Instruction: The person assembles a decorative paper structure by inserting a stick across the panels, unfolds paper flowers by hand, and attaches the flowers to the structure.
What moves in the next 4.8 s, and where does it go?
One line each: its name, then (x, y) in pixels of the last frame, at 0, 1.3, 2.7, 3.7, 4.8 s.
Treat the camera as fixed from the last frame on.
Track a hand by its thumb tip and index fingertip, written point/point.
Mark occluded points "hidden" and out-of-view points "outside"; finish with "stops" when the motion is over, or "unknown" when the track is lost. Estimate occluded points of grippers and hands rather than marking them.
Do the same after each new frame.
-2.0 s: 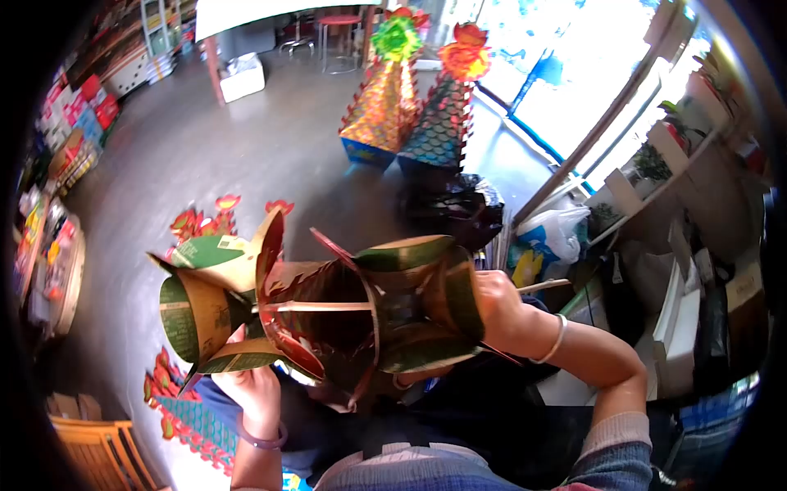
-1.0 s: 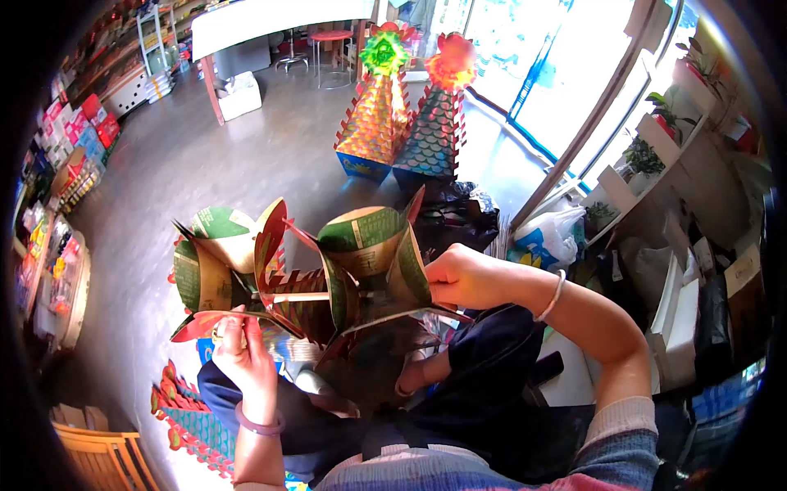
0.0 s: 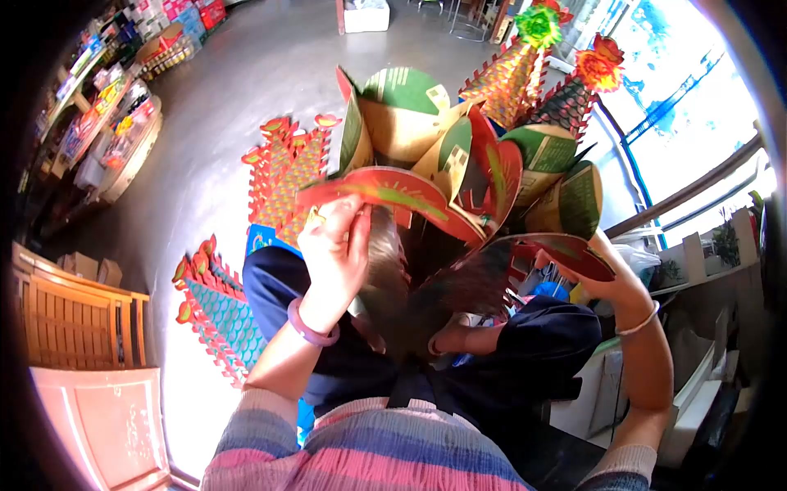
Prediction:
gold patterned paper tower with red petals: (393, 209) (387, 205) (373, 169) stops
dark green scaled paper tower with red petals: (473, 270) (475, 257) (485, 250) (493, 252) (501, 236)
thin bamboo stick: hidden hidden (424, 175) (439, 172) (442, 160)
left hand: (361, 210)/(361, 199) (353, 188)/(353, 171) (472, 252)/(480, 195) (478, 253)/(498, 197) (485, 235)/(501, 182)
right hand: (557, 269)/(547, 264) (542, 230)/(537, 231) (563, 217)/(557, 231) (563, 212)/(566, 233) (562, 200)/(561, 201)

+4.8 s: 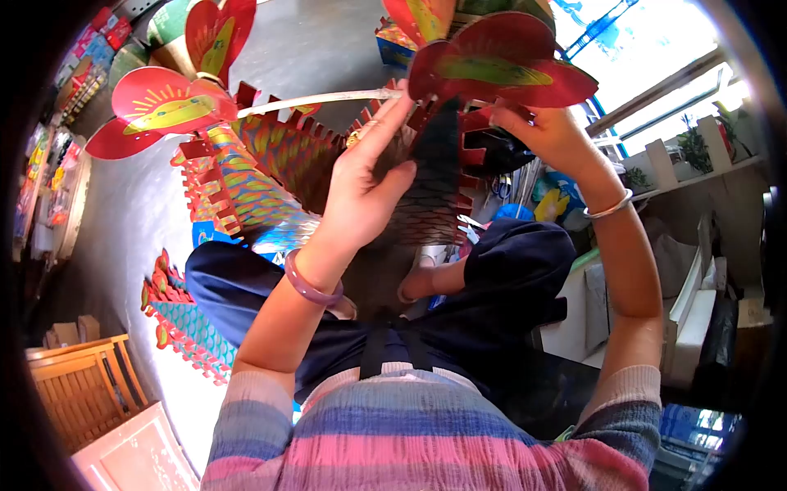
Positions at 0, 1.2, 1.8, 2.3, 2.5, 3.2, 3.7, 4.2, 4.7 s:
dark green scaled paper tower with red petals: (433, 166) (444, 145) (441, 109) (450, 115) stops
thin bamboo stick: (338, 97) (382, 56) (333, 19) (367, 24) stops
green and yellow paper flower: hidden hidden hidden hidden hidden (519, 270) (511, 272) (513, 267) (584, 216)
left hand: (406, 169)/(408, 101) (449, 130)/(452, 68) (356, 50)/(335, 11) (392, 87)/(390, 51) (409, 129)/(420, 146) (606, 282)/(519, 301) (588, 268)/(516, 294) (495, 258)/(472, 302) (486, 266)/(494, 248)
right hand: (495, 109)/(495, 111) (516, 72)/(497, 66) (521, 41)/(507, 32) (520, 48)/(502, 42) (536, 66)/(512, 63) (501, 263)/(495, 260) (518, 279)/(528, 283) (524, 271)/(526, 276) (574, 233)/(579, 226)

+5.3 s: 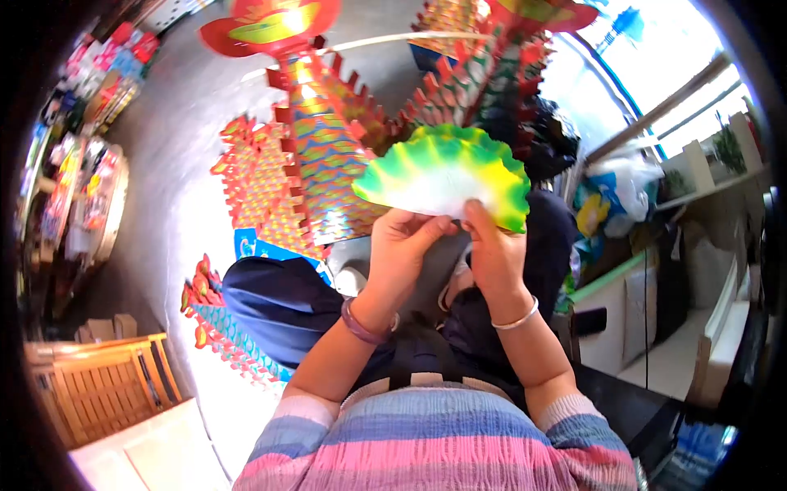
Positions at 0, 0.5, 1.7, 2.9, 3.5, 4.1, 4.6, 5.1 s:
green and yellow paper flower: (443, 176) (401, 180) (417, 205) (437, 201) (459, 204) (434, 201) (434, 215) (444, 228)
left hand: (445, 224)/(444, 204) (401, 216)/(400, 210) (382, 208)/(384, 198) (403, 220)/(402, 205) (410, 219)/(411, 210) (399, 214)/(398, 193) (400, 202)/(411, 183) (401, 214)/(414, 201)
right hand: (471, 201)/(476, 191) (479, 176)/(487, 150) (441, 214)/(446, 204) (448, 214)/(456, 204) (454, 215)/(461, 201) (450, 229)/(465, 222) (463, 212)/(457, 195) (461, 232)/(461, 220)

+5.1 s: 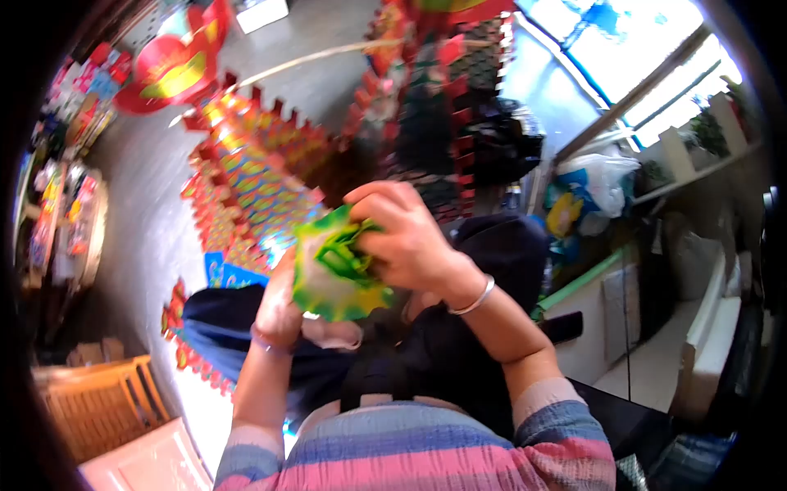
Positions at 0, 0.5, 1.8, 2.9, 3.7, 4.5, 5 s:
gold patterned paper tower with red petals: (258, 166) (258, 166) (258, 166) (258, 166) (258, 166) (260, 183) (256, 211)
green and yellow paper flower: (338, 261) (351, 270) (294, 279) (282, 242) (245, 207) (189, 120) (183, 144)
left hand: (312, 244)/(329, 229) (326, 258)/(329, 249) (264, 270)/(304, 228) (256, 235)/(280, 210) (240, 217)/(240, 203) (170, 116)/(171, 109) (176, 117)/(186, 94)
right hand: (372, 259)/(367, 248) (370, 269)/(367, 252) (305, 211)/(304, 193) (305, 236)/(308, 171) (252, 220)/(243, 201) (223, 121)/(204, 101) (223, 132)/(212, 118)

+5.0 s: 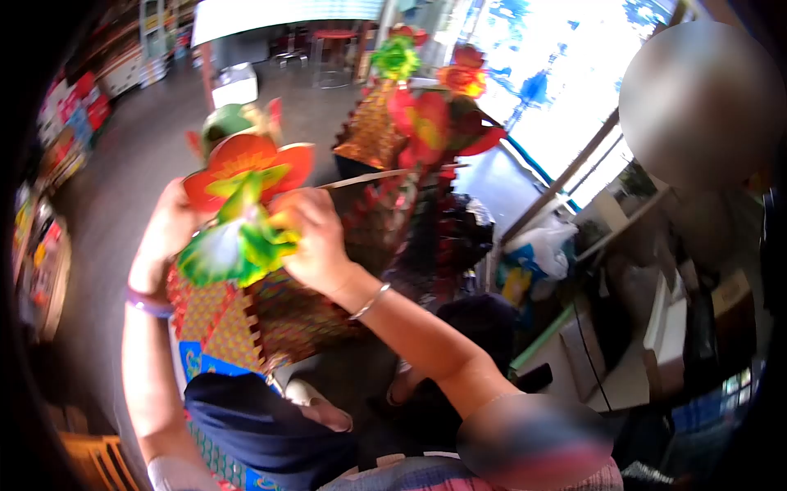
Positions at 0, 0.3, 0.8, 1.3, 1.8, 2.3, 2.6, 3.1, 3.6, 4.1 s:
gold patterned paper tower with red petals: (271, 307) (279, 296) (285, 307) (288, 307) (294, 313) (290, 309) (296, 305) (292, 308) (281, 310) (284, 310)
green and yellow paper flower: (240, 239) (233, 244) (231, 255) (230, 260) (234, 260) (233, 261) (237, 252) (234, 256) stops
left hand: (227, 207)/(237, 186) (239, 221)/(240, 197) (232, 224)/(230, 208) (243, 248)/(232, 235) (242, 247)/(234, 235) (230, 255)/(224, 239) (221, 247)/(219, 232) (220, 222)/(220, 213) (223, 225)/(227, 217) (228, 252)/(221, 241)

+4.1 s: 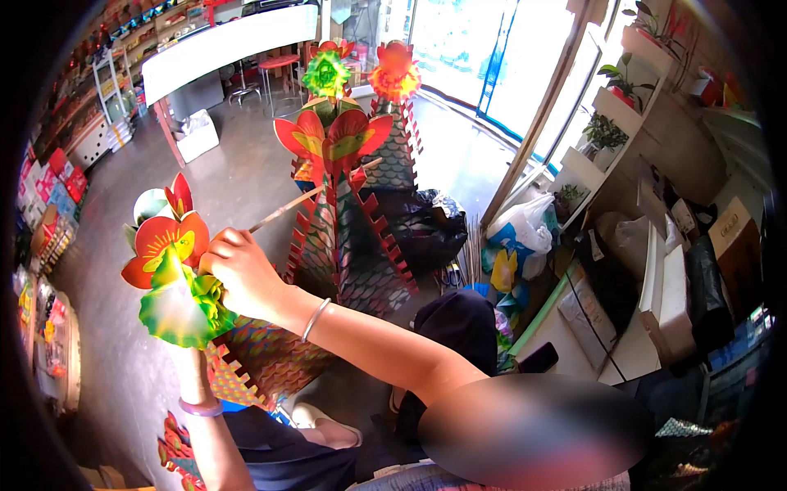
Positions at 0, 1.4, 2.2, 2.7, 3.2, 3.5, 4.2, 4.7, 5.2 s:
gold patterned paper tower with red petals: (246, 341) (248, 340) (245, 342) (249, 345) (232, 353) (236, 356) (255, 322) stops
left hand: (187, 299)/(181, 291) (178, 312)/(171, 304) (180, 299)/(177, 288) (188, 291)/(185, 283) (166, 281)/(174, 272) (171, 285)/(180, 274) (202, 362)/(198, 351) (218, 366)/(218, 362) (223, 368)/(221, 360)
right hand: (218, 282)/(208, 273) (219, 284)/(205, 277) (217, 281)/(205, 272) (206, 269)/(208, 246) (202, 339)/(184, 321) (205, 341)/(180, 313) (431, 246)/(429, 229) (506, 309)/(505, 307) (479, 339)/(483, 335)

